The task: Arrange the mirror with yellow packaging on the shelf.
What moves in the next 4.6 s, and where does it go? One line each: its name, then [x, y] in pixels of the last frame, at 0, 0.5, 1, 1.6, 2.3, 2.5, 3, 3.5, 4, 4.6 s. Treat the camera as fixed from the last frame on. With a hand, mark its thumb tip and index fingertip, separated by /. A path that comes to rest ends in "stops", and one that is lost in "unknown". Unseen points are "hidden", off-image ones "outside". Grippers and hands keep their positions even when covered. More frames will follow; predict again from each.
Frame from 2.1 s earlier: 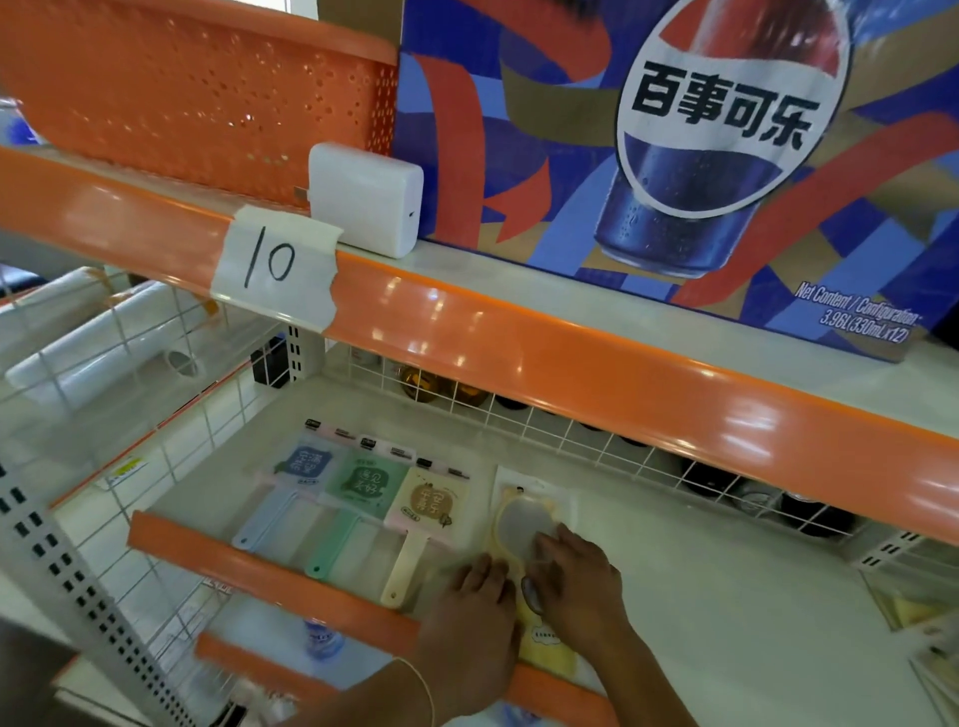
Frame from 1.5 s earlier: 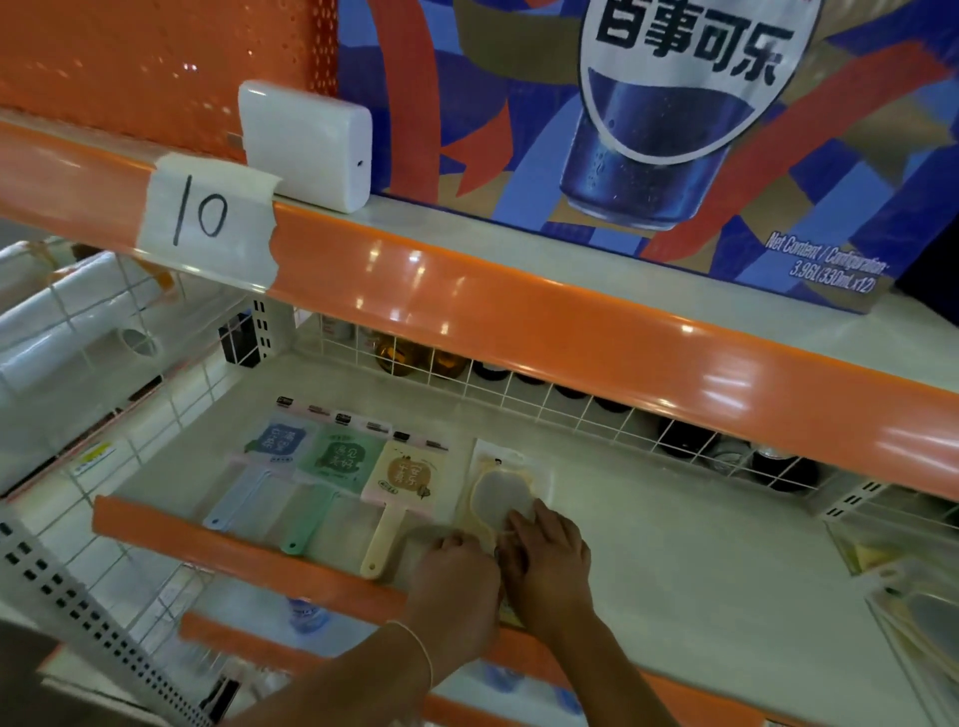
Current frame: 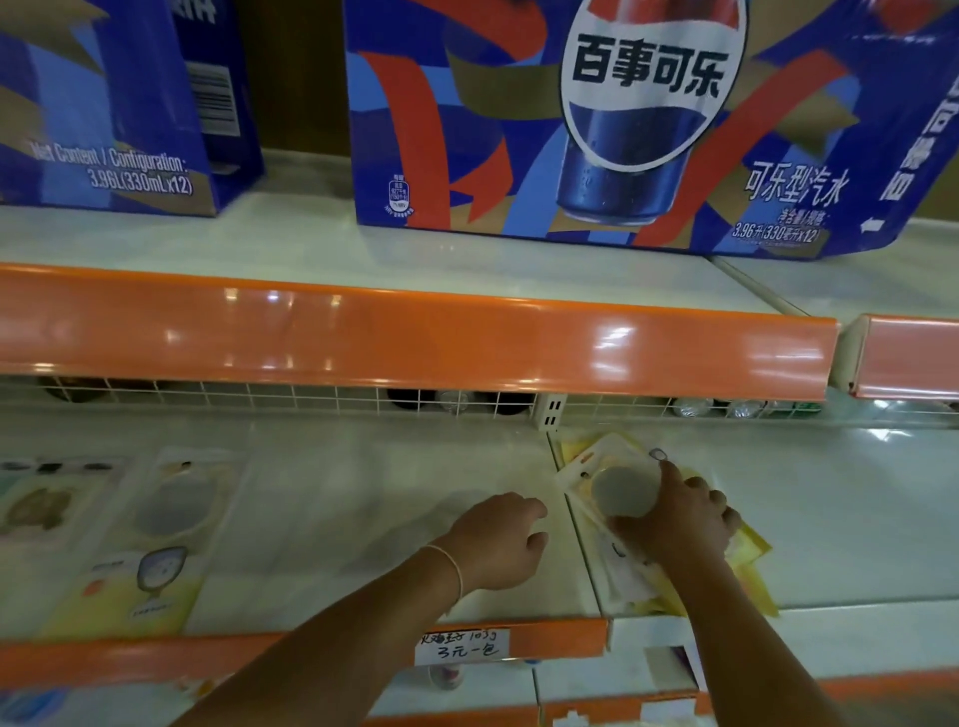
yellow-rimmed mirror in yellow packet: [656, 511] [508, 513] [227, 559] [161, 586] [160, 535] [166, 537] [150, 539] [134, 539] stops
left hand: [545, 530]/[541, 505] [452, 467]/[465, 493] [185, 482]/[173, 522] [128, 535]/[121, 562] [76, 590]/[97, 578] [86, 595]/[107, 575] [85, 603]/[102, 580] [75, 617]/[108, 592] [87, 610]/[116, 589] [85, 609]/[112, 599]
right hand: [607, 512]/[663, 463] [513, 456]/[518, 467] [256, 513]/[252, 514] [178, 564]/[193, 546] [188, 509]/[221, 496] [183, 517]/[237, 510] [155, 544]/[217, 536] [122, 549]/[163, 522] [144, 553]/[176, 526] [182, 548]/[183, 530]

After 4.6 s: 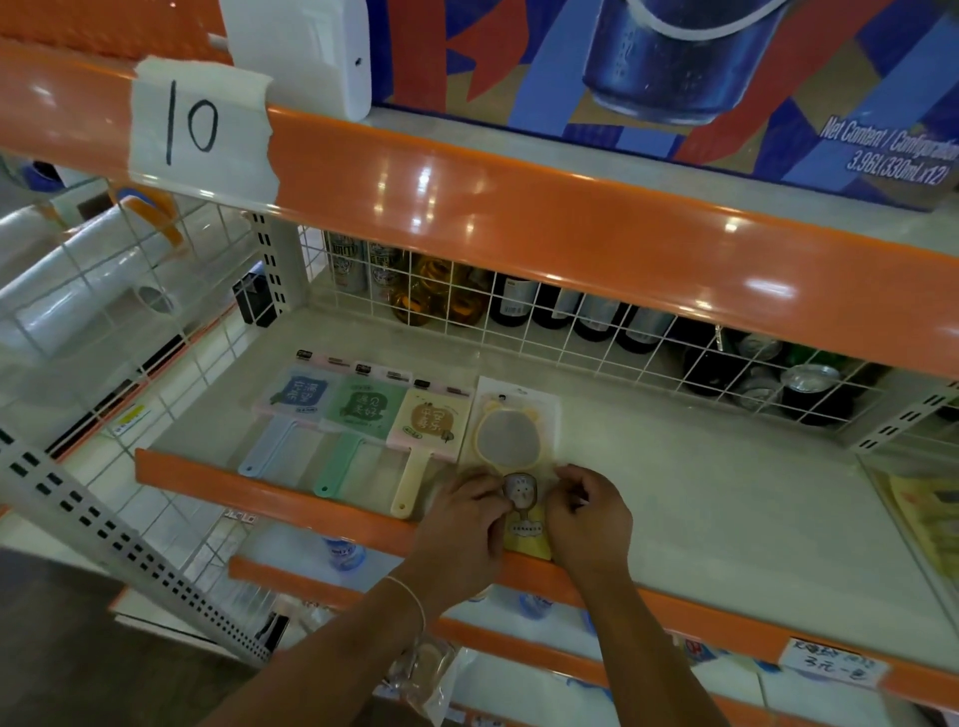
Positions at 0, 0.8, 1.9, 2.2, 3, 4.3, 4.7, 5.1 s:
blue-rimmed mirror in yellow packet: [932, 528] [932, 528] [929, 538] [816, 512] [580, 481] [601, 496] stops
left hand: [497, 521]/[509, 518] [740, 476]/[733, 441] [941, 549]/[916, 538] [832, 477]/[830, 483] [569, 438]/[590, 452] [565, 527]/[553, 516] [565, 520]/[561, 490] [585, 517]/[582, 499]
right hand: [558, 489]/[553, 472] [792, 490]/[786, 474] outside [910, 503]/[893, 511] [633, 463]/[634, 459] [603, 493]/[630, 487] [604, 504]/[626, 487] [595, 503]/[593, 467]

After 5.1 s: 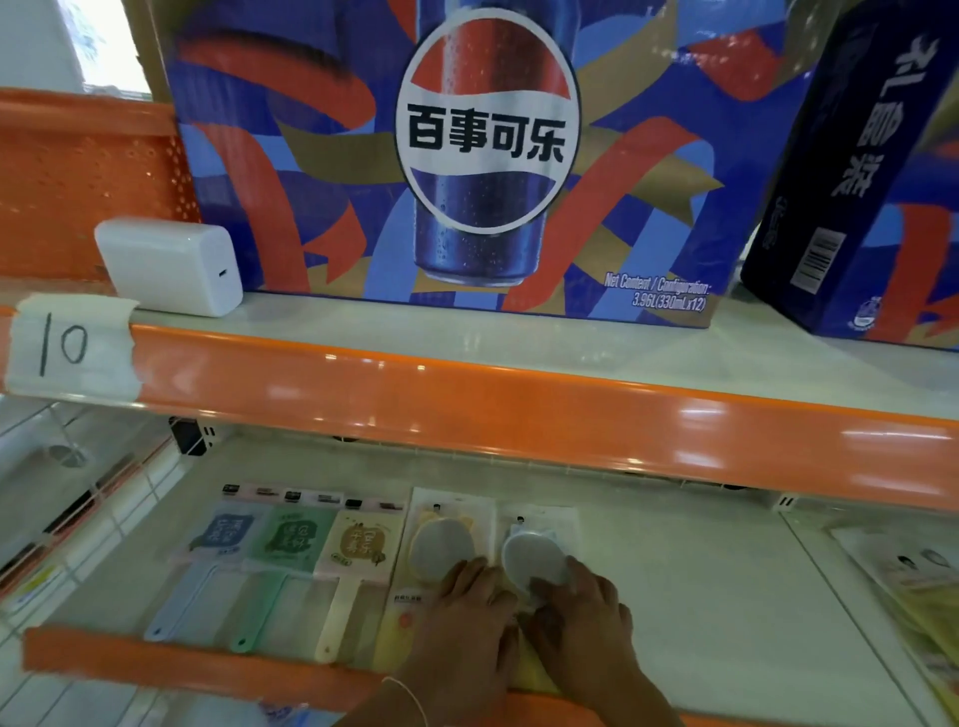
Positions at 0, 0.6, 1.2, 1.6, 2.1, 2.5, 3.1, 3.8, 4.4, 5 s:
pink-rimmed mirror in yellow packet: [917, 592] [917, 592] [889, 612] [853, 598] [632, 573] [575, 642] [583, 666] [628, 598] [624, 602] [630, 608]
left hand: [517, 628]/[517, 605] [770, 591]/[751, 552] [944, 647]/[903, 607] [890, 606]/[872, 607] [648, 540]/[656, 540] [550, 584]/[557, 615] [545, 582]/[553, 642] [602, 689]/[582, 649] [605, 657]/[585, 598] [603, 684]/[579, 653]
right hand: [527, 609]/[527, 567] [854, 597]/[867, 584] outside outside/[954, 589] [696, 688]/[685, 666] [623, 638]/[614, 673] [604, 680]/[601, 690] [655, 612]/[659, 568] [636, 640]/[643, 615] [644, 630]/[644, 593]

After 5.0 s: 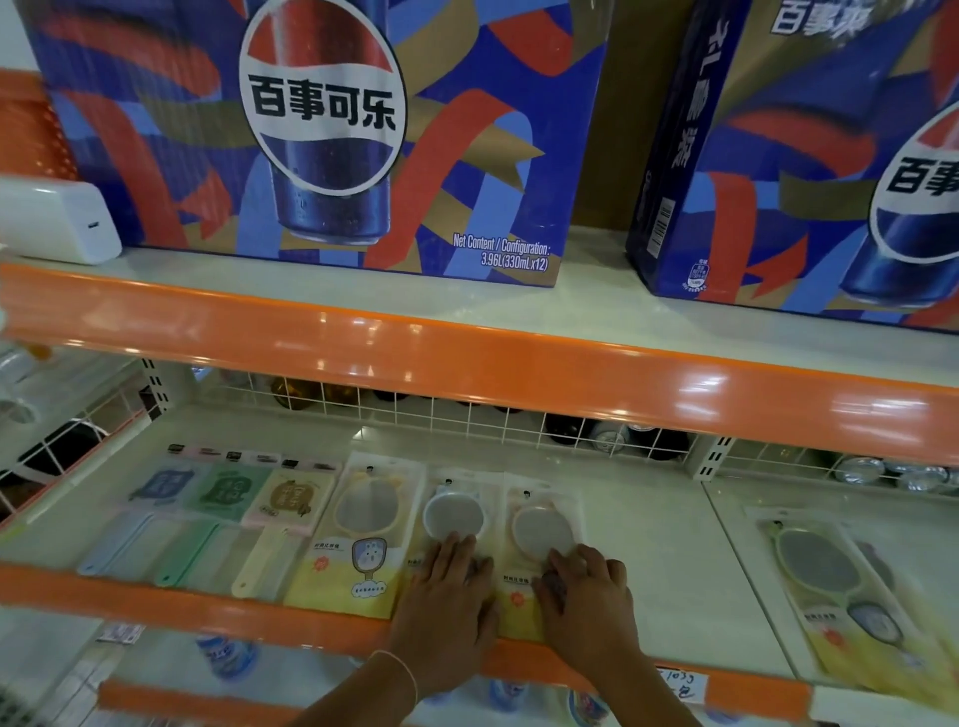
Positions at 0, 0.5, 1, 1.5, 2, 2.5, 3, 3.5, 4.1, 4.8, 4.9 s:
green-rimmed mirror in yellow packet: [839, 597] [839, 597] [813, 592] [829, 591] [736, 545] [544, 551] [503, 622] [658, 608] [644, 576] stops
left hand: [497, 622]/[485, 599] [655, 562]/[639, 522] [830, 616]/[805, 568] [779, 603]/[755, 565] [684, 535]/[686, 561] [494, 495]/[512, 510] [462, 547]/[458, 584] [578, 586]/[566, 555] [583, 629]/[564, 587] [586, 620]/[566, 576] [585, 619]/[567, 573]
right hand: [540, 577]/[550, 546] [709, 566]/[713, 562] [848, 624]/[898, 624] [891, 602]/[905, 603] [783, 562]/[771, 552] [564, 584]/[554, 569] [512, 595]/[512, 585] [676, 587]/[680, 584] [646, 569]/[675, 538] [639, 587]/[622, 541] [638, 589]/[620, 540]

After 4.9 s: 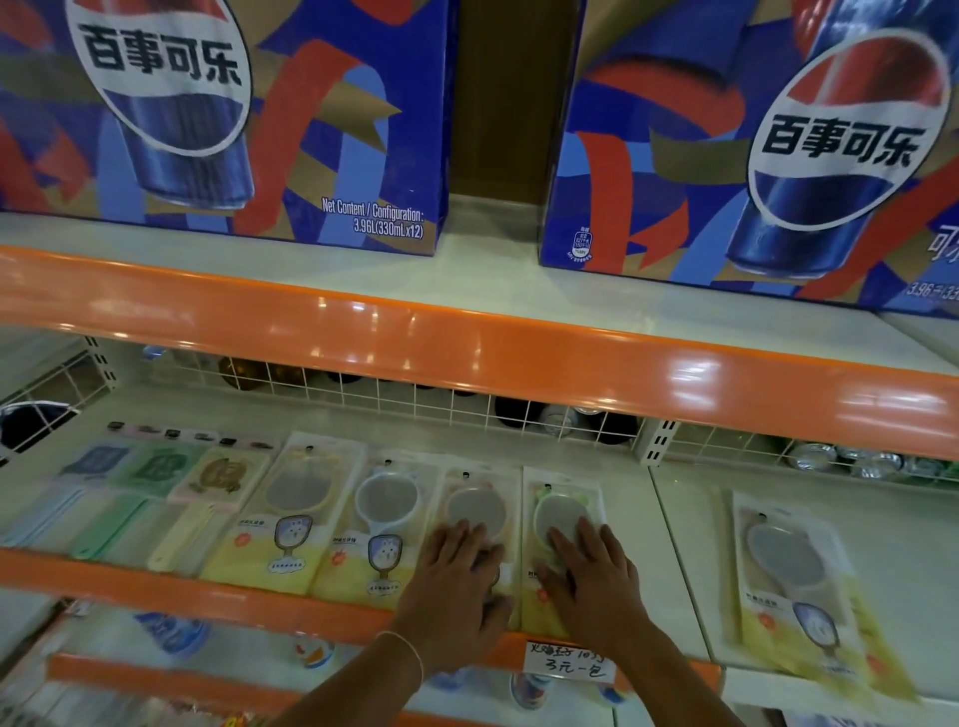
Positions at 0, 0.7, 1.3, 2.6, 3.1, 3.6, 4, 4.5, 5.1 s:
pink-rimmed mirror in yellow packet: [797, 588] [797, 588] [795, 590] [517, 568] [494, 549] [477, 545] [474, 541] [472, 539] [466, 534]
left hand: [504, 598]/[495, 553] [581, 564]/[569, 513] [773, 604]/[750, 562] [481, 510]/[485, 522] [399, 522]/[407, 525] [403, 567]/[408, 542] [416, 583]/[416, 537] [419, 591]/[421, 532] [429, 549]/[434, 517]
right hand: [549, 569]/[553, 521] [631, 547]/[637, 530] [782, 626]/[840, 598] [525, 547]/[549, 501] [498, 540]/[515, 496] [488, 531]/[504, 512] [483, 526]/[500, 529] [487, 534]/[504, 540] [526, 539]/[544, 531]

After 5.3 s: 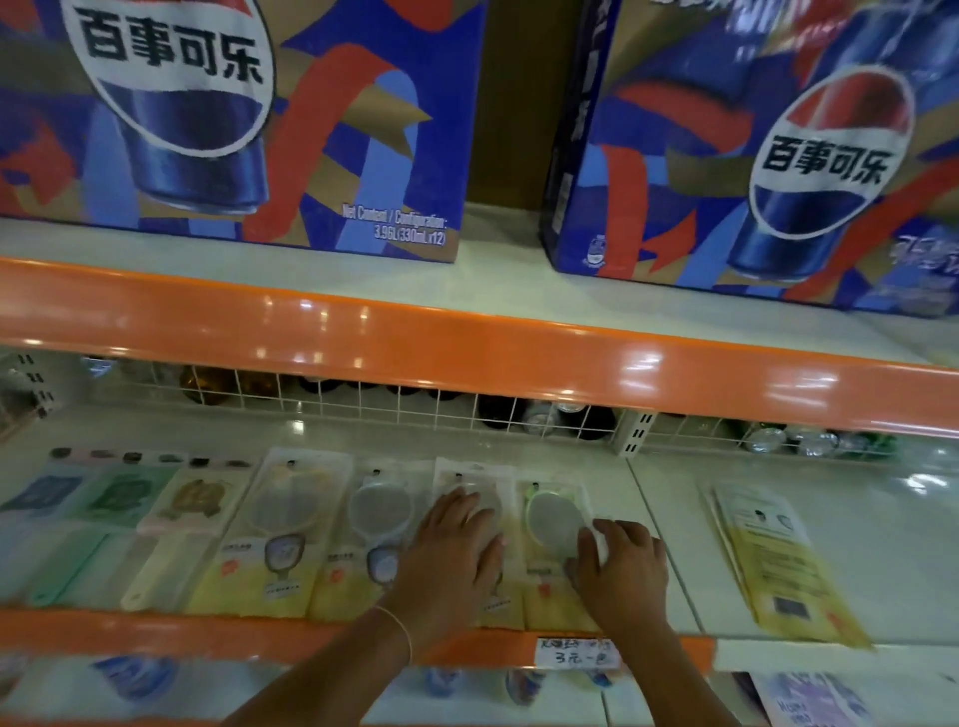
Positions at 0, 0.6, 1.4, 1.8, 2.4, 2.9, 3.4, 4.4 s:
green-rimmed mirror in yellow packet: [782, 562] [774, 562] [785, 561] [745, 556] [578, 567] [512, 568] [514, 592] [578, 553]
left hand: [501, 536]/[499, 516] [766, 567]/[742, 558] [782, 558]/[757, 554] [724, 542]/[715, 558] [550, 541]/[560, 543] [517, 540]/[534, 552] [461, 537]/[465, 571] [532, 601]/[504, 561]
right hand: [583, 534]/[594, 533] [770, 571]/[800, 559] [830, 576]/[827, 543] [787, 580]/[761, 546] [624, 560]/[616, 531] [544, 522]/[510, 538] [537, 568]/[523, 582] [589, 544]/[596, 533]

